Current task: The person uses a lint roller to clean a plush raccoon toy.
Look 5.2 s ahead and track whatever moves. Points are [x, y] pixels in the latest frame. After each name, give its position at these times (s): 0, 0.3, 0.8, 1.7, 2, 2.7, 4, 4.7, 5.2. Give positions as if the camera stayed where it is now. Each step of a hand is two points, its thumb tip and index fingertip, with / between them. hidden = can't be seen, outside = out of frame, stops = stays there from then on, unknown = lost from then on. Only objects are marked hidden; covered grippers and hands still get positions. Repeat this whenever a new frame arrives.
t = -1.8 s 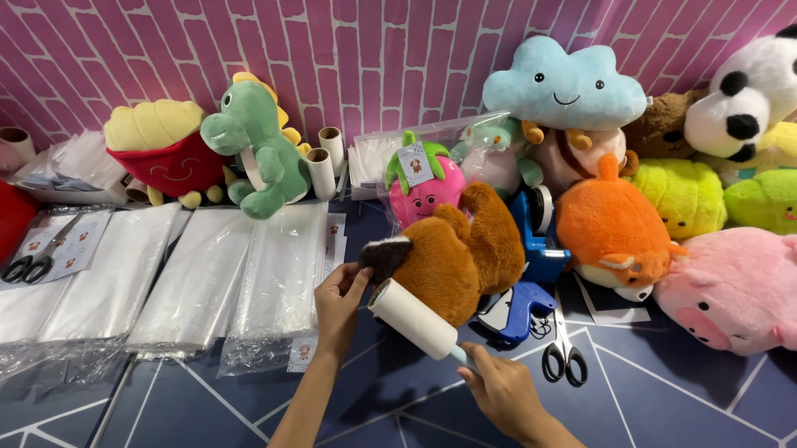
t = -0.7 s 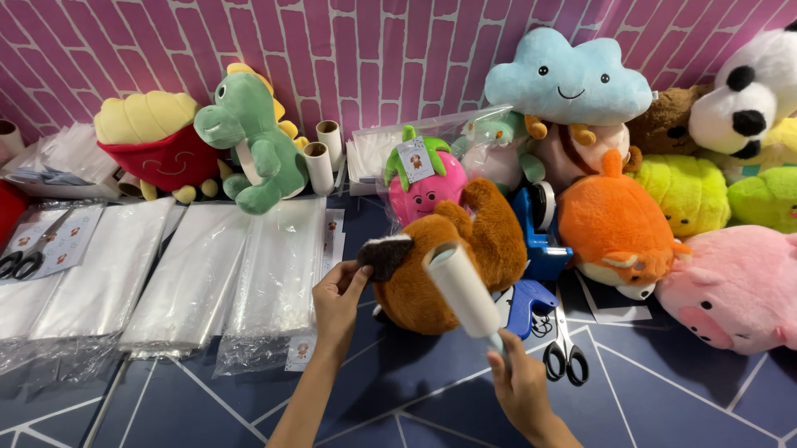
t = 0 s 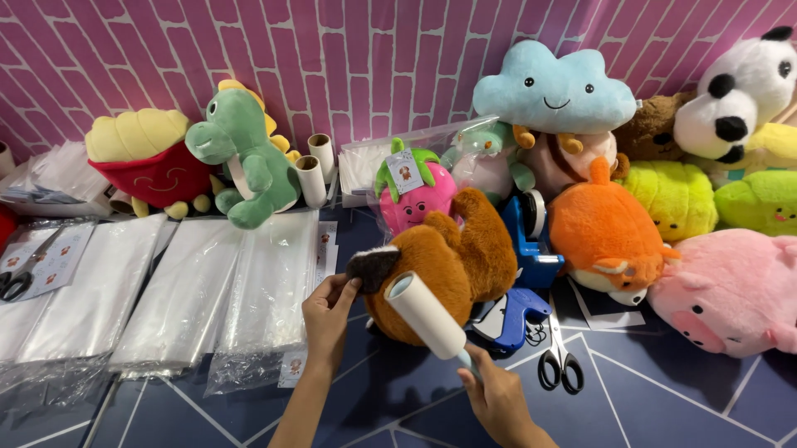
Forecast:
white lint roller with light blue handle: [436, 327] [490, 295] [509, 276] [480, 299] [496, 290] [490, 299] [457, 313] [479, 302] [496, 301]
right hand: [463, 365]/[468, 346] [494, 347]/[493, 332] [513, 327]/[515, 313] [495, 344]/[494, 329] [502, 337]/[500, 321] [500, 345]/[486, 337] [474, 355]/[479, 343] [491, 345]/[486, 339] [497, 345]/[490, 336]

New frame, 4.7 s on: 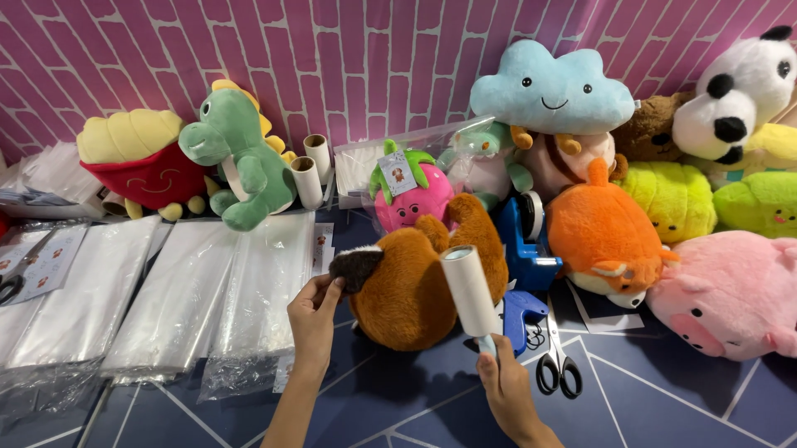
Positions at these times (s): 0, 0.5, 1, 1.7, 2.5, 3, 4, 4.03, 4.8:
white lint roller with light blue handle: [474, 307] [491, 306] [494, 301] [422, 313] [406, 276] [402, 289] [410, 275] [414, 276] [448, 268]
brown plush raccoon: [421, 274] [420, 275] [422, 274] [429, 282] [428, 290] [424, 293] [423, 293] [424, 293] [425, 286]
left hand: [341, 283]/[343, 278] [341, 284]/[343, 277] [343, 283]/[344, 279] [347, 286]/[358, 282] [349, 290]/[364, 285] [341, 285]/[356, 284] [342, 289]/[350, 281] stops
right hand: [487, 351]/[482, 344] [492, 351]/[486, 341] [489, 349]/[479, 341] [481, 330]/[475, 301] [468, 275]/[452, 252] [471, 273]/[454, 254] [464, 286]/[450, 262] [467, 287]/[452, 263] [494, 304]/[492, 274]

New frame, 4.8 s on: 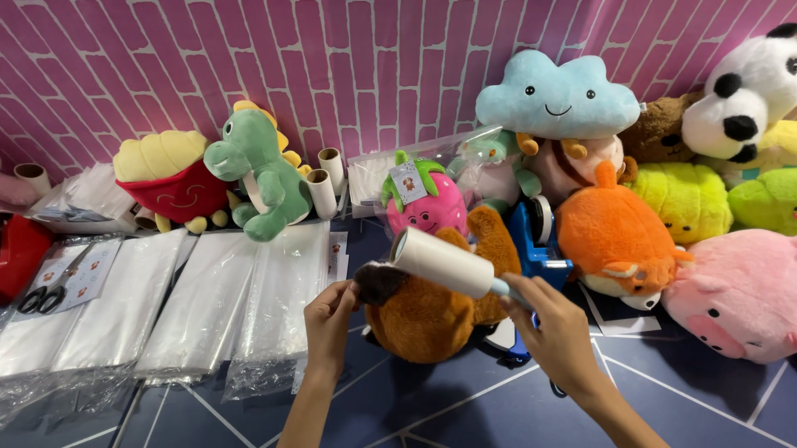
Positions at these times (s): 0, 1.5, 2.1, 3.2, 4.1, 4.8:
white lint roller with light blue handle: [458, 270] [445, 310] [478, 285] [487, 296] [462, 310] [464, 308]
brown plush raccoon: [437, 289] [430, 283] [426, 281] stops
left hand: [354, 288]/[364, 286] [346, 288]/[353, 282] [339, 286]/[347, 281] stops
right hand: [503, 304]/[500, 275] [481, 358]/[487, 334] [497, 340]/[498, 326] [495, 338]/[492, 332] [471, 351]/[468, 346] [472, 351]/[467, 345]

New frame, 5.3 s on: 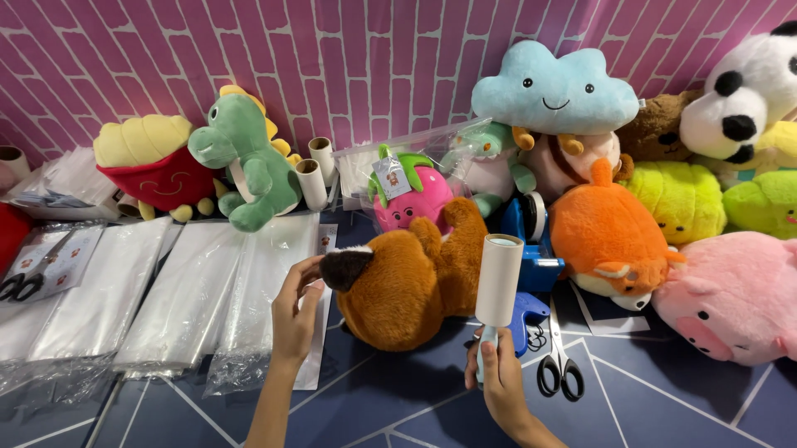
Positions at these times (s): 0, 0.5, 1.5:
left hand: [322, 286]/[322, 258] [361, 337]/[366, 309] [371, 340]/[371, 286]

